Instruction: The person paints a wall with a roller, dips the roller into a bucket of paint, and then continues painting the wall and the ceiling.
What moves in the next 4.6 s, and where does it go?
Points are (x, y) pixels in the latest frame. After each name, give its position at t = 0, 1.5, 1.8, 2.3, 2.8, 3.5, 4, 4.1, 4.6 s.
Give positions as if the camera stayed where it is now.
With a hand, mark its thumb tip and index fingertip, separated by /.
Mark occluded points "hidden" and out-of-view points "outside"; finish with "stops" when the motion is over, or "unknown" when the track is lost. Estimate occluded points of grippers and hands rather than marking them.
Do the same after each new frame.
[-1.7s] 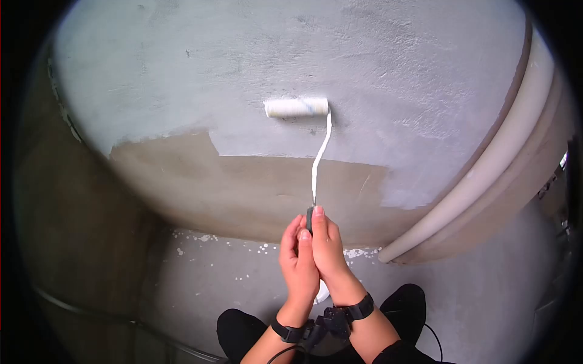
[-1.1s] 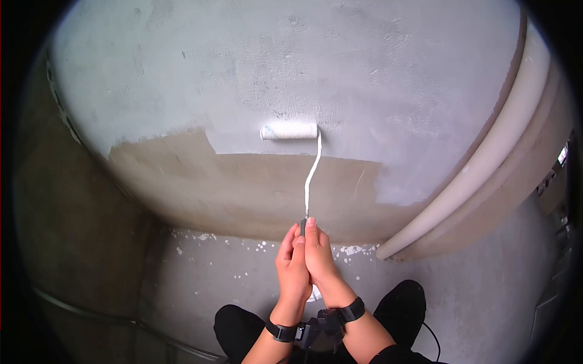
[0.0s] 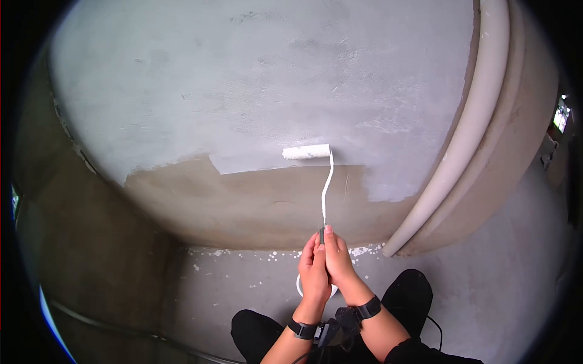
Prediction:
small paint roller with black handle: (327, 184) (240, 194) (239, 184) (235, 165) (267, 178) (272, 189) (235, 214) (239, 205) (196, 182)
left hand: (319, 247)/(318, 234) (246, 232)/(261, 240) (241, 218)/(253, 234) (237, 200)/(251, 217) (267, 217)/(274, 234) (272, 228)/(279, 244) (242, 237)/(258, 249) (245, 230)/(262, 242) (203, 196)/(221, 202)
right hand: (329, 228)/(318, 245) (389, 278)/(388, 269) (417, 288)/(417, 284) (412, 291)/(413, 286) (418, 291)/(419, 287) (416, 289)/(417, 284) stops

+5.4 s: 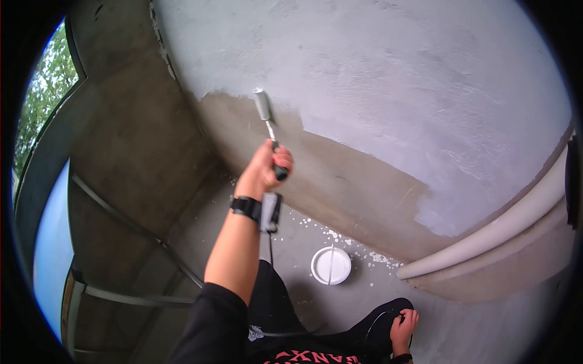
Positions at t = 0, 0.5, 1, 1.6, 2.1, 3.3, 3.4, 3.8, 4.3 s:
small paint roller with black handle: (270, 128) (273, 132) (282, 207) (306, 239) (315, 238) (325, 254) (324, 254) (326, 259) (330, 256)
left hand: (271, 139)/(279, 148) (275, 141)/(285, 149) (278, 226)/(282, 239) (292, 261)/(284, 263) (300, 254)/(293, 256) (307, 266)/(302, 269) (313, 264)/(306, 270) (316, 268)/(313, 274) (311, 266)/(305, 264)
right hand: (401, 317)/(404, 314) (399, 319)/(402, 315) (404, 323)/(406, 320) (329, 267)/(337, 264) (338, 262)/(342, 264) (350, 270)/(350, 272) stops

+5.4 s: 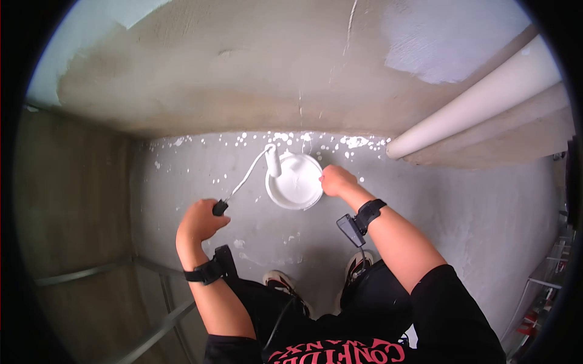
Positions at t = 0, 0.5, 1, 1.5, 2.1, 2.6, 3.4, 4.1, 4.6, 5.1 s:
small paint roller with black handle: (252, 167) (262, 175) (264, 172) (262, 172) (264, 172) (261, 172) (263, 174) (257, 175) stops

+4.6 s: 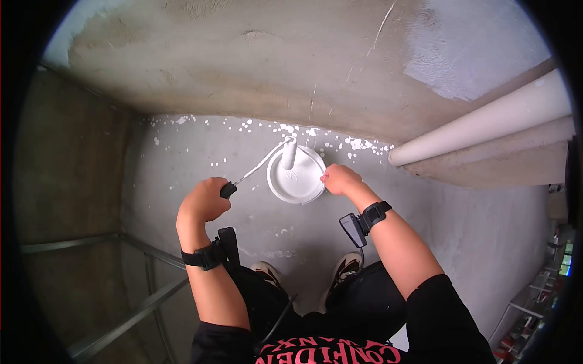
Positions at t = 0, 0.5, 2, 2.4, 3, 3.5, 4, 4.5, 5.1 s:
small paint roller with black handle: (262, 162) (263, 163) (257, 162) (260, 165) (255, 176) (224, 163) (192, 136) (87, 129) (69, 97)
left hand: (221, 203)/(222, 196) (221, 203)/(224, 197) (219, 198)/(221, 191) (214, 196)/(221, 190) (204, 193)/(211, 191) (189, 199)/(191, 186) (186, 191)/(184, 189) (106, 178)/(116, 192) (78, 131)/(89, 145)
right hand: (323, 179)/(328, 180) (323, 178)/(328, 180) (325, 177)/(330, 177) (326, 177)/(330, 179) (325, 177)/(329, 178) (324, 177)/(327, 179) (321, 182)/(326, 182) (311, 184)/(318, 182) (240, 211)/(250, 207)

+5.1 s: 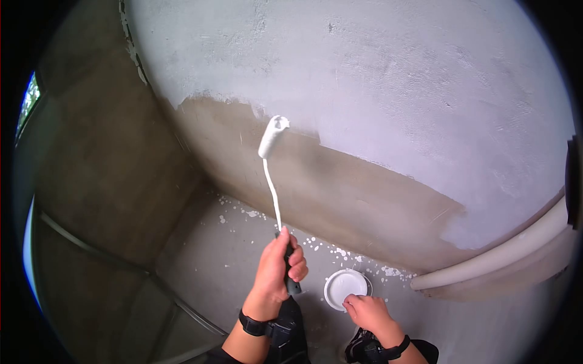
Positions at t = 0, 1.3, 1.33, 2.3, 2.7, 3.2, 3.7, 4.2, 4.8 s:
small paint roller with black handle: (274, 194) (281, 168) (280, 164) (280, 176) (280, 191) (286, 207) (289, 218) (291, 224) (288, 227)
left hand: (281, 228)/(295, 245) (288, 200)/(283, 217) (287, 197)/(282, 214) (286, 211)/(279, 224) (284, 225)/(278, 234) (286, 241)/(282, 246) (287, 248)/(284, 253) (291, 253)/(288, 258) (289, 259)/(286, 265)
right hand: (346, 304)/(350, 303) (342, 313)/(350, 312) (343, 313)/(350, 312) (335, 321)/(344, 319) (334, 321)/(343, 319) (335, 323)/(343, 321) (334, 325)/(339, 323) (342, 327)/(342, 325) (333, 325)/(339, 322)

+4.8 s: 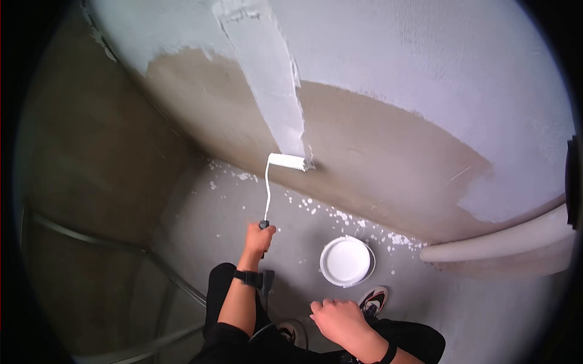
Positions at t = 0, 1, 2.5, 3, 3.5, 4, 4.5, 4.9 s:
small paint roller with black handle: (269, 189) (136, 96) (161, 79) (180, 76) (186, 81) (111, 93) (135, 79) (146, 79)
left hand: (272, 228)/(269, 235) (139, 98)/(144, 108) (178, 101)/(166, 102) (199, 115)/(182, 112) (204, 138)/(183, 140) (122, 102)/(112, 110) (143, 92)/(136, 94) (152, 104)/(147, 104)
right hand: (317, 316)/(324, 312) (321, 320)/(331, 319) (316, 324)/(323, 318) (321, 313)/(330, 306) (317, 301)/(327, 296) (325, 310)/(334, 303) (344, 327)/(346, 321) (319, 329)/(326, 323)

